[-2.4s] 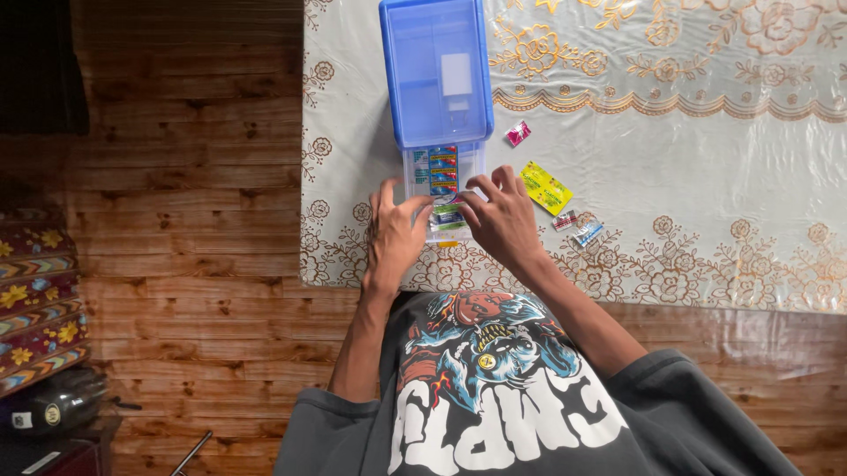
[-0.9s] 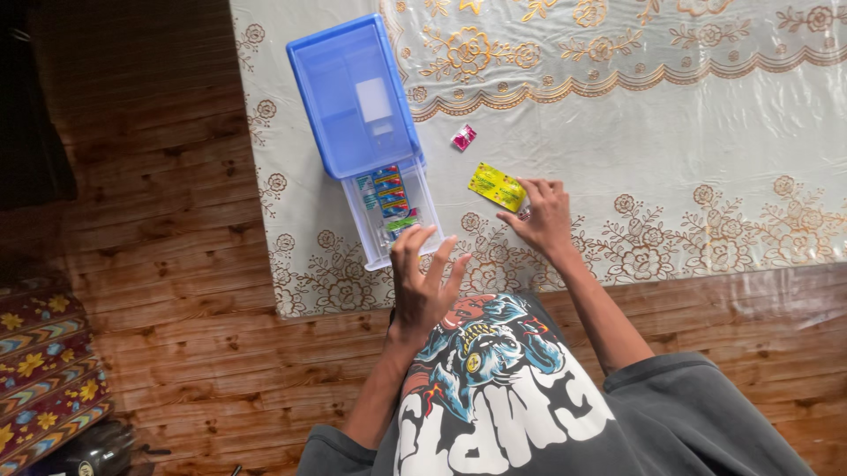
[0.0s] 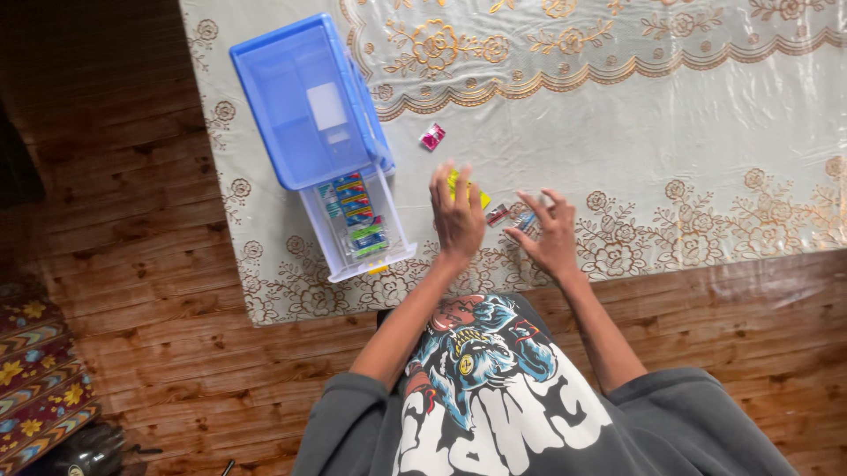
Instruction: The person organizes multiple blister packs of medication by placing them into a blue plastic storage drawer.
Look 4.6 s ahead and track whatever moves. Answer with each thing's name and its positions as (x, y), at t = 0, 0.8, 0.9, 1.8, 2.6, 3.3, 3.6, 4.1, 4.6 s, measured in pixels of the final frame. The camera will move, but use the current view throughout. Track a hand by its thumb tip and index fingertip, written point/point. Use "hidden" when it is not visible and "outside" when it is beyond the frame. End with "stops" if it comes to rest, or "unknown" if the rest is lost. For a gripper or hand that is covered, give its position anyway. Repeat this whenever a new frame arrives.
small pink pill packet: (431, 136) (444, 146) (458, 151) (445, 256) (369, 273) (385, 279) (387, 253) (378, 235) (374, 215)
small red and silver pill packet: (498, 214) (503, 214) (503, 215) (457, 246) (389, 272) (397, 251) (391, 239) (381, 219) (375, 208)
small blue and silver pill packet: (525, 221) (516, 221) (513, 220) (473, 260) (436, 257) (403, 254) (394, 244) (380, 227) hidden
left hand: (474, 185)/(467, 165) (451, 149)/(441, 134) (465, 148)/(459, 141) (432, 257)/(436, 243) (356, 275)/(360, 262) (361, 277)/(347, 262) (370, 273)/(359, 257) (367, 225)/(364, 226) (383, 228)/(371, 226)
right hand: (507, 229)/(522, 193) (497, 235)/(509, 197) (494, 232)/(504, 202) (469, 236)/(461, 233) (402, 269)/(414, 245) (394, 266)/(391, 243) (397, 246)/(394, 223) (393, 218)/(386, 208) (388, 206)/(386, 198)

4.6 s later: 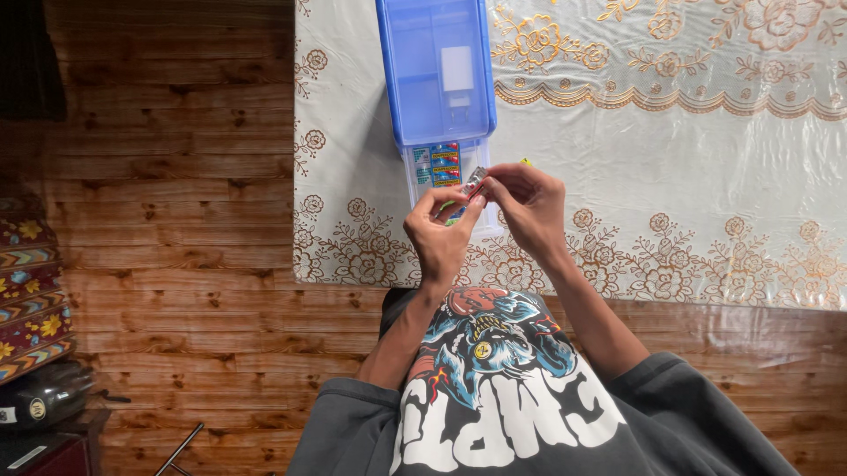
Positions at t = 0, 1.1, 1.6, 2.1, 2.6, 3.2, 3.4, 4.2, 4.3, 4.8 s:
yellow medicine pack: (527, 165) (527, 165) (527, 165) (527, 165) (527, 165) (527, 165) (527, 165) (531, 190) (525, 197) (463, 204)
small pink pill packet: (472, 185) (473, 172) (477, 161) (479, 147) stops
small red and silver pill packet: (475, 178) (468, 159) (466, 154) hidden hidden (469, 154) (468, 153) (464, 147) stops
left hand: (482, 198)/(469, 194) (461, 194)/(460, 168) (461, 196)/(467, 163) (447, 192)/(464, 164) (455, 201)/(452, 179) (462, 194)/(464, 162) (458, 193)/(463, 161) (428, 232)/(421, 214) (425, 234)/(418, 216) (420, 224)/(413, 206)
right hand: (488, 179)/(487, 172) (482, 166)/(480, 162) (480, 200)/(476, 185) (474, 203)/(474, 177) (474, 200)/(474, 176) (474, 203)/(474, 176) (476, 206)/(474, 174) (527, 205)/(544, 190) (536, 195)/(538, 189) (473, 208)/(471, 199)

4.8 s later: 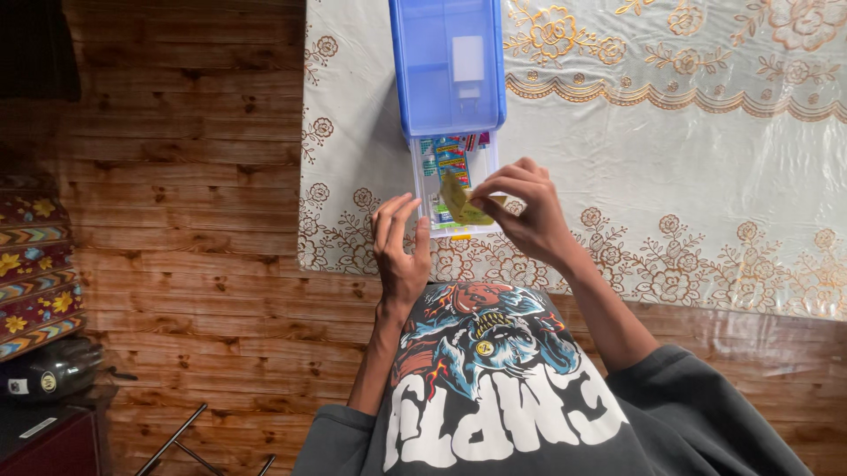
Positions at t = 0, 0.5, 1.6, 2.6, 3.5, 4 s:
clear plastic drawer with yellow handle: (457, 184) (457, 184) (457, 184) (453, 188) (446, 144) (443, 172)
yellow medicine pack: (463, 201) (448, 197) (452, 212) (439, 213) stops
left hand: (422, 219)/(415, 201) (438, 210)/(432, 178) (436, 216)/(428, 184) (427, 240)/(413, 206) (429, 192)/(397, 88) (427, 168)/(404, 143)
right hand: (475, 204)/(473, 196) (465, 191)/(464, 185) (465, 204)/(465, 202) (489, 243)/(496, 196) (488, 184)/(500, 75) (476, 170)/(487, 140)

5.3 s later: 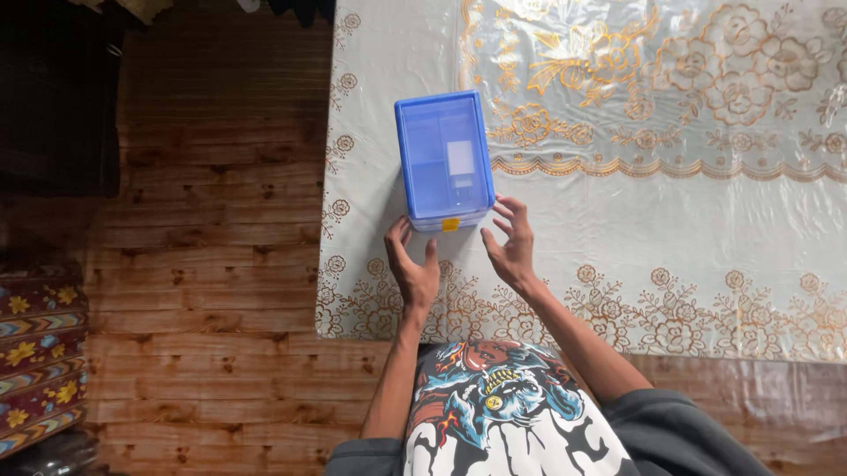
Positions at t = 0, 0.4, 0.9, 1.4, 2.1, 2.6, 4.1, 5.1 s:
clear plastic drawer with yellow handle: (449, 222) (449, 222) (449, 222) (449, 222) (453, 249) (451, 254) (486, 243) (486, 243)
yellow medicine pack: (454, 273) (454, 273) (454, 273) (454, 273) (454, 273) (449, 270) (568, 244) (568, 244)
green and blue medicine packet: hidden hidden hidden hidden hidden hidden (448, 250) (581, 224)
left hand: (434, 239)/(405, 216) (434, 245)/(412, 213) (434, 255)/(410, 216) (434, 264)/(409, 218) (430, 287)/(416, 284) (428, 281)/(417, 281) (454, 258)/(460, 244) (461, 253)/(461, 233)
right hand: (480, 229)/(499, 197) (485, 229)/(495, 203) (482, 234)/(493, 206) (481, 256)/(493, 208) (495, 276)/(504, 274) (454, 269)/(445, 244) (546, 289)/(546, 279) (550, 295)/(547, 299)

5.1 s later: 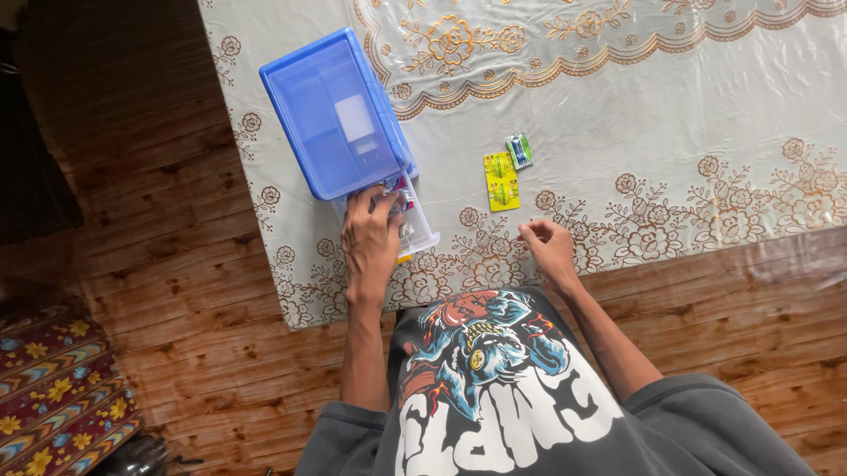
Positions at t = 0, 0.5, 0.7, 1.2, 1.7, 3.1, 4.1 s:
blue multicolored blister strip: (373, 195) (373, 195) (373, 195) (373, 195) hidden (387, 195) (530, 180)
magenta and silver medicine pack: (404, 197) (399, 195) (401, 213) (451, 226) (501, 181) stops
left hand: (399, 217)/(393, 195) (395, 219)/(388, 203) (405, 231)/(393, 217) (433, 230)/(425, 217) (387, 226)/(375, 203) (395, 224)/(391, 213) (390, 222)/(389, 196)
right hand: (522, 227)/(522, 230) (457, 220)/(456, 222) (447, 233)/(447, 234) (437, 238)/(436, 219) (528, 211)/(531, 211) (504, 243)/(501, 243) (490, 241)/(488, 238)

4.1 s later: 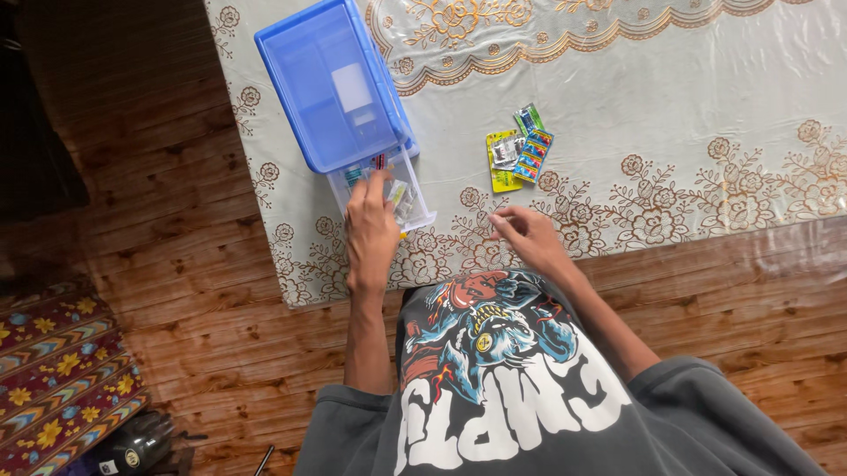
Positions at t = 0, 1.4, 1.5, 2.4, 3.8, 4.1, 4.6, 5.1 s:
small pink pill packet: hidden (388, 182) (390, 190) (395, 194) (499, 216) (496, 218) (505, 197) (514, 170)
small red and silver pill packet: (380, 161) hidden hidden hidden hidden (475, 211) (492, 177) (509, 146)
small blue and silver pill packet: hidden hidden hidden (407, 202) (497, 230) (495, 233) (513, 220) (522, 203)
silver foil pack with yellow stripe: (400, 198) (510, 142) stops
left hand: (388, 200)/(387, 173) (393, 192)/(382, 179) (397, 206)/(388, 188) (391, 200)/(398, 176) (376, 203)/(373, 193) (470, 235)/(478, 218) (455, 234)/(450, 225) (413, 231)/(408, 227)
right hand: (492, 220)/(491, 218) (489, 213)/(493, 204) (480, 211)/(481, 205) (479, 226)/(478, 224) (533, 179)/(482, 187) (513, 183)/(467, 184) (510, 182)/(498, 194) (521, 186)/(505, 179)

